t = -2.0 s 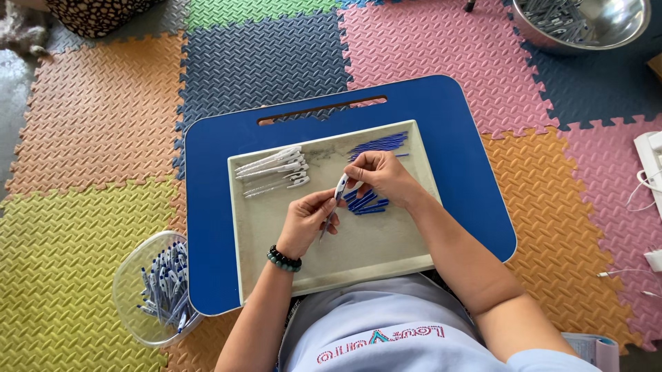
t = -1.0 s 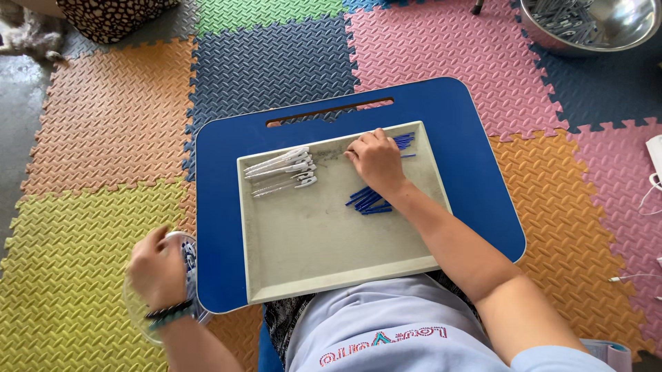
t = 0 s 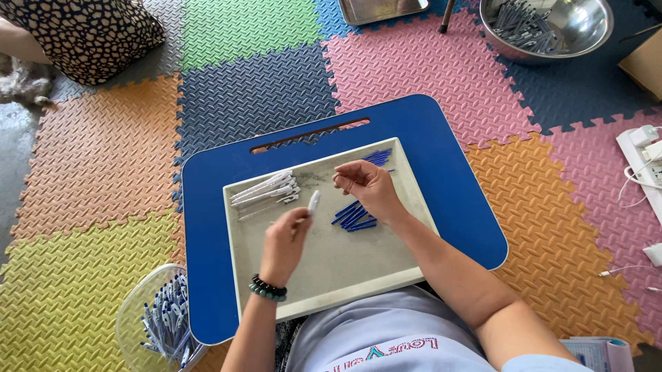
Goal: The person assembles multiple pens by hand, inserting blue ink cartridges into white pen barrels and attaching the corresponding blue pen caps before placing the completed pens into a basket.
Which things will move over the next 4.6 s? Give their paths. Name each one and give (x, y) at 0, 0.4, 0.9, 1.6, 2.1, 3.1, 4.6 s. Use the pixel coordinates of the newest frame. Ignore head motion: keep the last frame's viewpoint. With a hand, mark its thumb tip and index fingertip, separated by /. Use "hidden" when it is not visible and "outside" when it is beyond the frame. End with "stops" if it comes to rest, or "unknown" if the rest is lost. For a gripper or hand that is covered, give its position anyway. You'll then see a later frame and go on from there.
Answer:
white pen barrel: (309, 211) (331, 217) (328, 220) (317, 216) (320, 226) (329, 226) (321, 219)
blue ink cartridge: (383, 172) (383, 172) (383, 172) (362, 178) (350, 178) (353, 182) hidden
left hand: (310, 219)/(310, 212) (329, 228)/(331, 219) (326, 228)/(329, 218) (317, 221)/(313, 205) (325, 230)/(300, 193) (334, 237)/(318, 202) (325, 231)/(304, 193)
right hand: (336, 180)/(335, 171) (331, 192)/(332, 183) (331, 197)/(331, 194) (372, 176)/(374, 173) (349, 180)/(353, 175) (359, 164)/(349, 159) (370, 197)/(370, 187)

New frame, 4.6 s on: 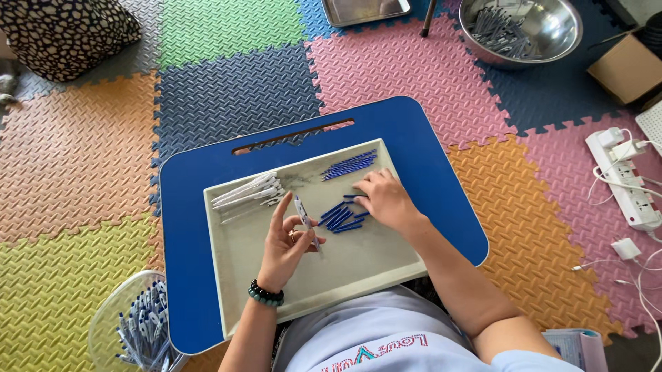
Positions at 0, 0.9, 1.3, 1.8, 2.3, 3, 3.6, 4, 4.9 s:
white pen barrel: (306, 221) (313, 225) (314, 225) (319, 236) (299, 234) (316, 236) (313, 231) stops
blue ink cartridge: hidden hidden hidden (341, 166) (340, 172) (325, 179) hidden hidden hidden
blue pen cap: (354, 196) (309, 196) (307, 193) (357, 129) (356, 137) (338, 141) (306, 197) (316, 193) (317, 193)
left hand: (311, 233)/(288, 195) (318, 239)/(296, 200) (316, 232)/(301, 198) (321, 237)/(321, 216) (298, 218)/(302, 213) (317, 232)/(316, 214) (315, 231)/(312, 211) (315, 231)/(308, 204) (318, 235)/(315, 210)
right hand: (355, 198)/(355, 188) (313, 201)/(300, 185) (306, 197)/(304, 192) (355, 135)/(357, 130) (355, 142)/(356, 138) (337, 148)/(338, 141) (307, 200)/(302, 194) (320, 196)/(312, 191) (318, 182)/(313, 176)

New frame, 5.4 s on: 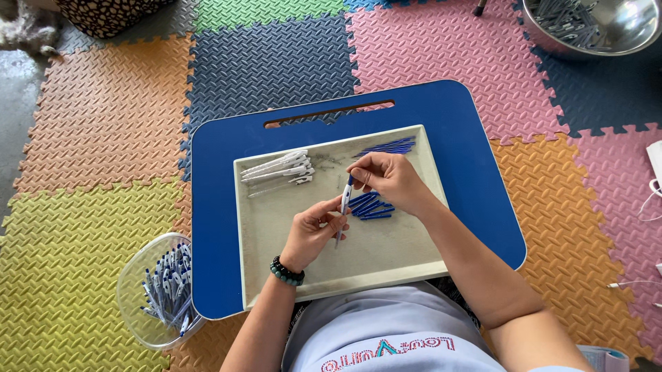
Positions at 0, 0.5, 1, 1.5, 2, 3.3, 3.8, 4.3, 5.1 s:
white pen barrel: (342, 211) (339, 214) (340, 215) (341, 217) (172, 233) hidden hidden hidden hidden
white pen barrel: hidden (281, 186) (281, 186) (281, 186) (281, 186) (348, 205) stops
left hand: (344, 219)/(343, 196) (341, 216)/(342, 198) (344, 216)/(343, 199) (346, 219)/(346, 201) (185, 242)/(175, 232) (346, 213)/(344, 189) (348, 215)/(346, 192) stops
right hand: (351, 171)/(349, 173) (348, 179)/(346, 181) (347, 180)/(352, 186) (346, 175)/(358, 190) (353, 175)/(336, 178) (371, 166)/(373, 159) (359, 173)/(360, 169) (359, 180)/(361, 176) (358, 181)/(360, 179)

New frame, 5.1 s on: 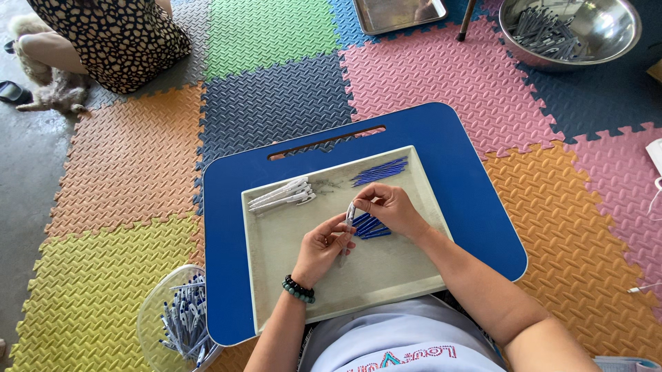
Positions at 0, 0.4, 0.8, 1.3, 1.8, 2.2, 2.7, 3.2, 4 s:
white pen barrel: (348, 225) (346, 224) (336, 221) (332, 222) (330, 226) (335, 228) (340, 234) (342, 232) (346, 233)
blue ink cartridge: hidden hidden (373, 179) (372, 181) (369, 190) (371, 186) (370, 190) (372, 192) (366, 201)
left hand: (349, 235)/(347, 213) (348, 234)/(345, 213) (340, 228)/(333, 207) (333, 224)/(330, 208) (331, 228)/(325, 204) (336, 231)/(332, 206) (344, 236)/(342, 211) (344, 238)/(346, 213) (349, 241)/(351, 219)
right hand: (354, 201)/(355, 199) (386, 179)/(385, 171) (383, 183)/(387, 177) (384, 179)/(387, 179) (371, 187)/(375, 185) (380, 182)/(381, 181) (380, 176)/(375, 183) (380, 176)/(374, 179) (366, 190)/(365, 171)

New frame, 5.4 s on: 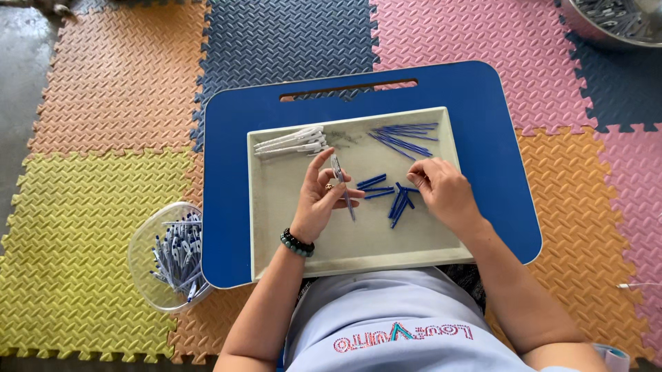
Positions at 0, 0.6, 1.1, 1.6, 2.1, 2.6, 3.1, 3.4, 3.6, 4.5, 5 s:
white pen barrel: (342, 186) (353, 188) (359, 198) (360, 198) (355, 195) (354, 195) (354, 195) (355, 197) (356, 192) (355, 196) (213, 170)
blue pen cap: (410, 189) (400, 194) (382, 172) (376, 161) (371, 165) hidden hidden hidden hidden hidden hidden
left hand: (342, 185)/(329, 149) (356, 191)/(354, 168) (364, 202)/(366, 179) (364, 203)/(367, 182) (361, 197)/(363, 183) (358, 194)/(361, 183) (360, 195)/(360, 182) (362, 197)/(362, 183) (360, 195)/(361, 181) (363, 198)/(362, 183) (223, 185)/(214, 169)
right hand: (407, 175)/(413, 175) (401, 198)/(408, 195) (394, 172)/(393, 170) (381, 146)/(381, 143) (373, 155)/(372, 157) (368, 157)/(370, 163) (366, 158)/(372, 165) (366, 158)/(375, 165) (370, 153)/(371, 160) (365, 153)/(378, 172) (562, 299)/(531, 305)

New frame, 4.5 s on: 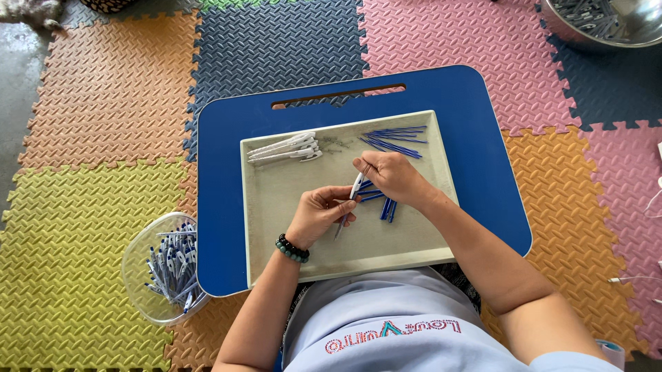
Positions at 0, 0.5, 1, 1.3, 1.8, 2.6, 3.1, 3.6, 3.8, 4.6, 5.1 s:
white pen barrel: (349, 202) (207, 180) hidden hidden hidden hidden hidden hidden hidden hidden hidden
white pen barrel: hidden (284, 156) (284, 156) (286, 161) (333, 179) (344, 190) (342, 191) (345, 188) (352, 203) stops
blue ink cartridge: hidden (384, 145) hidden hidden hidden (379, 146) (381, 154) (383, 162) (392, 161) hidden hidden
blue pen cap: hidden (406, 190) (406, 190) (406, 190) (406, 190) (406, 190) (406, 190) (406, 190) (406, 190) (382, 174) (377, 175)
left hand: (356, 203)/(355, 189) (217, 194)/(208, 179) (252, 166)/(255, 154) (287, 161)/(289, 153) (332, 186)/(331, 176) (345, 194)/(347, 181) (341, 192)/(342, 178) (344, 196)/(346, 182) (352, 207)/(357, 194) (349, 203)/(353, 189) (353, 208)/(358, 193)
right hand: (356, 159)/(370, 177) (549, 292)/(521, 300) (329, 142)/(329, 140) (344, 148)/(350, 142) (343, 150)/(343, 145) (379, 145)/(378, 144) (399, 154)/(401, 156) (404, 159)/(403, 157) (404, 144)/(410, 134) (392, 178)/(393, 176) (385, 165)/(383, 160)

